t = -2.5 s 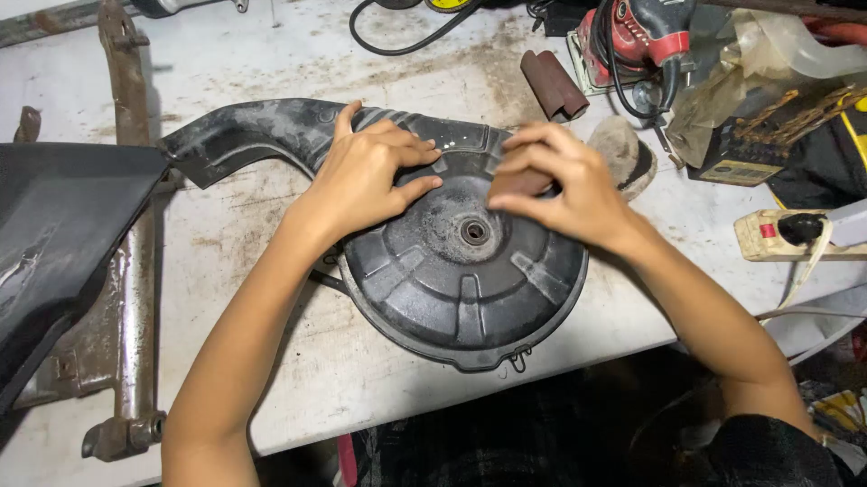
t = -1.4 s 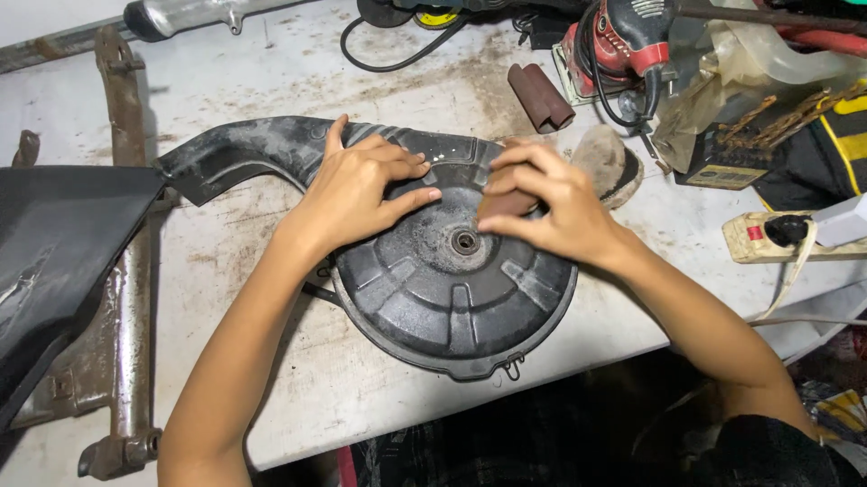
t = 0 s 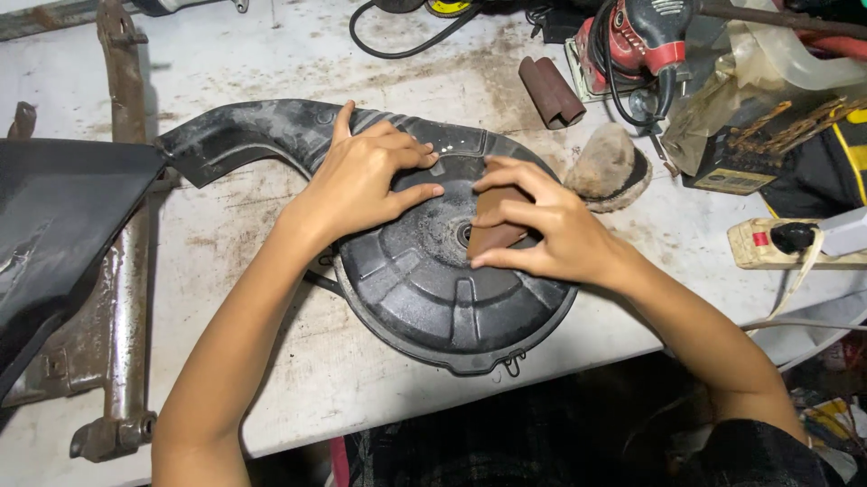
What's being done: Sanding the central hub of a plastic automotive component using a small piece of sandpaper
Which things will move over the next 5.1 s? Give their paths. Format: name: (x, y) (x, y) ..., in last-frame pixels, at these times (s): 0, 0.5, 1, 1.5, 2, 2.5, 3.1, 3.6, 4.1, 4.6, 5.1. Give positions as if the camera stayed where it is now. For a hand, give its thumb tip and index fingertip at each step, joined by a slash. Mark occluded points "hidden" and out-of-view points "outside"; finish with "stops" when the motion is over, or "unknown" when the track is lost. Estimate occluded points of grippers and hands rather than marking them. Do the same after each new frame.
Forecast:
small folded brown sandpaper piece: (497, 222) (498, 218) (519, 185) (541, 163) (555, 153) (547, 160) (504, 210) (514, 195) (522, 186) (541, 164) (552, 156)
right hand: (469, 259)/(479, 225) (469, 256)/(477, 219) (490, 207)/(504, 177) (512, 176)/(527, 154) (528, 162)/(542, 139) (518, 171)/(533, 147) (474, 244)/(481, 210) (484, 225)/(493, 192) (494, 208)/(504, 178) (513, 180)/(525, 154) (526, 165)/(538, 142)

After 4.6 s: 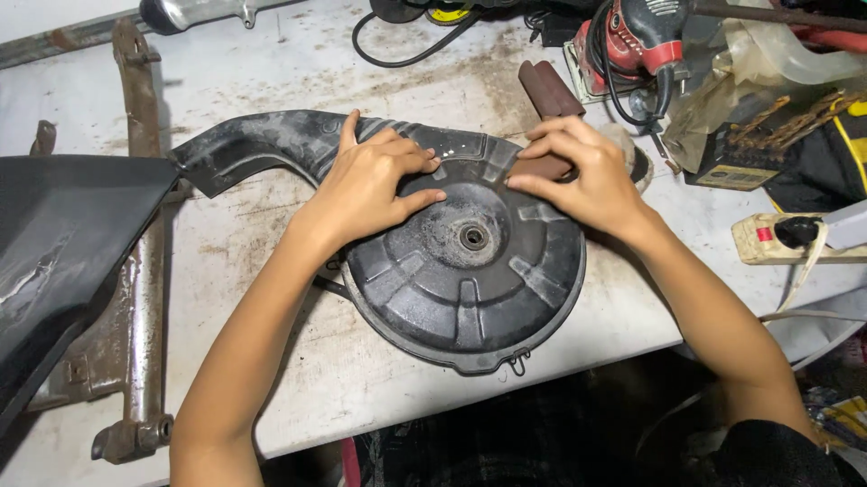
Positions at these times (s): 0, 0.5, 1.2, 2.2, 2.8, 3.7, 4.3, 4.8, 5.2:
small folded brown sandpaper piece: (540, 166) (551, 158) (502, 214) (543, 167) (531, 179) (521, 192) (512, 204) (529, 180) (534, 175)
right hand: (513, 182)/(524, 157) (525, 168)/(537, 144) (474, 247)/(479, 214) (516, 182)/(525, 157) (506, 198)/(514, 170) (493, 215)/(502, 185) (488, 236)/(496, 205) (502, 200)/(512, 171) (509, 192)/(517, 166)

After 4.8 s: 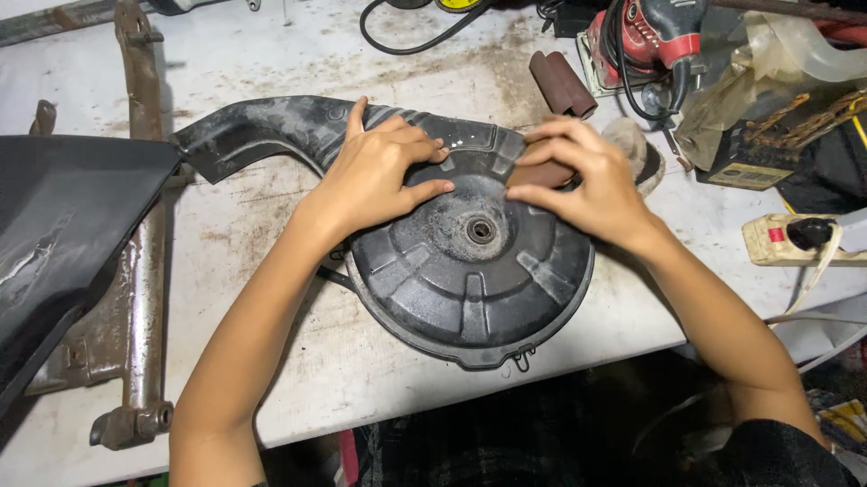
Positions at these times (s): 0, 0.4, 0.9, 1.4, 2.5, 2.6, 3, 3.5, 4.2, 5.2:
small folded brown sandpaper piece: (540, 173) (546, 168) (558, 156) (533, 180) (531, 185) (556, 159) (556, 159) (557, 159) (518, 200) (560, 155)
right hand: (512, 193)/(523, 164) (519, 185)/(528, 159) (529, 167)/(541, 146) (507, 196)/(519, 169) (502, 203)/(512, 177) (530, 168)/(543, 145) (528, 172)/(541, 148) (529, 170)/(541, 148) (491, 229)/(498, 199) (533, 164)/(547, 142)

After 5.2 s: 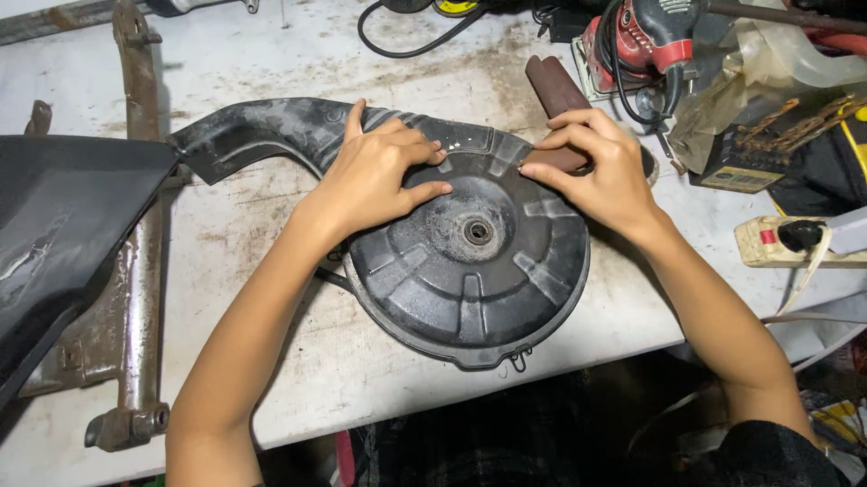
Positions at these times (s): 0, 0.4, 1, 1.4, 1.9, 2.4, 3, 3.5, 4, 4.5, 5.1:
small folded brown sandpaper piece: (555, 158) (548, 165) (524, 192) (536, 176) (517, 197) (509, 219) (524, 195) (539, 171) (549, 161) (547, 163) (504, 225)
right hand: (529, 166)/(542, 145) (522, 175)/(535, 153) (497, 211)/(507, 184) (510, 193)/(521, 169) (488, 223)/(501, 193) (479, 250)/(487, 218) (500, 223)/(506, 189) (514, 192)/(525, 164) (522, 171)/(535, 148) (520, 173)/(532, 150) (482, 260)/(483, 225)

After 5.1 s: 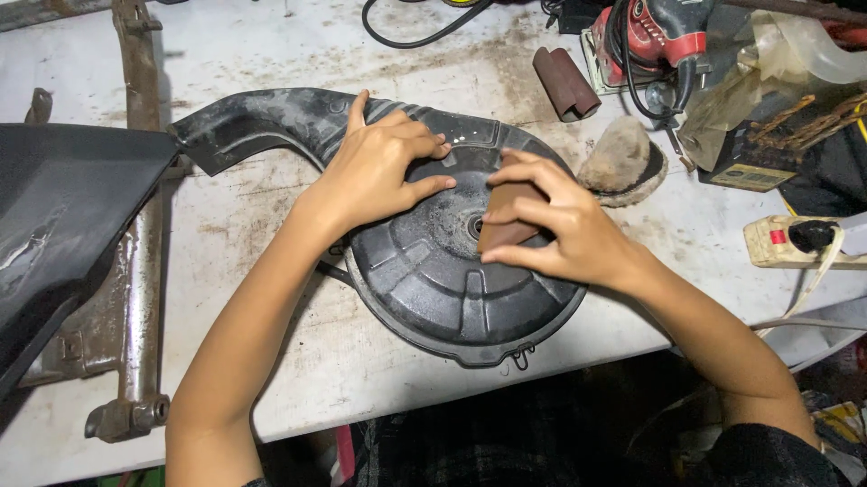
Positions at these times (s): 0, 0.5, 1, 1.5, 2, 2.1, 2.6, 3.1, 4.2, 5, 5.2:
small folded brown sandpaper piece: (509, 221) (514, 210) (520, 196) (535, 181) (534, 182) (560, 156) (554, 164) (554, 168) (519, 204) (529, 191) (535, 186)
right hand: (487, 256)/(488, 220) (484, 240)/(492, 208) (489, 219)/(502, 192) (505, 197)/(517, 171) (509, 207)/(516, 172) (530, 167)/(544, 143) (529, 173)/(539, 151) (526, 181)/(539, 157) (494, 239)/(501, 204) (502, 223)/(511, 185) (511, 216)/(517, 179)

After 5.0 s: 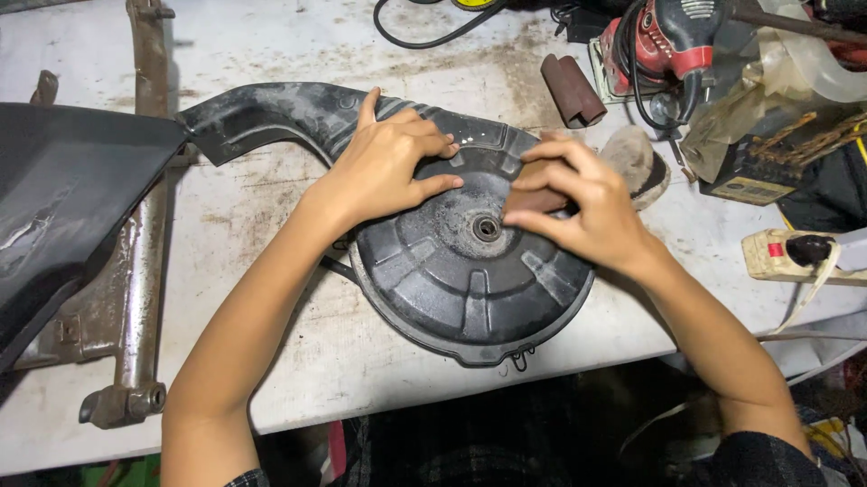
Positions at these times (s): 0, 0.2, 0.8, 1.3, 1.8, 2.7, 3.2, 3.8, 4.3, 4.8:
small folded brown sandpaper piece: (536, 193) (542, 189) (570, 161) (560, 168) (541, 188) (530, 199) (522, 217) (539, 190) (547, 183) (559, 170)
right hand: (508, 224)/(519, 186) (517, 217)/(524, 181) (540, 169)/(554, 146) (531, 183)/(546, 157) (514, 212)/(526, 179) (496, 223)/(508, 194) (489, 251)/(499, 220) (507, 208)/(520, 180) (516, 199)/(529, 171) (533, 180)/(544, 158)

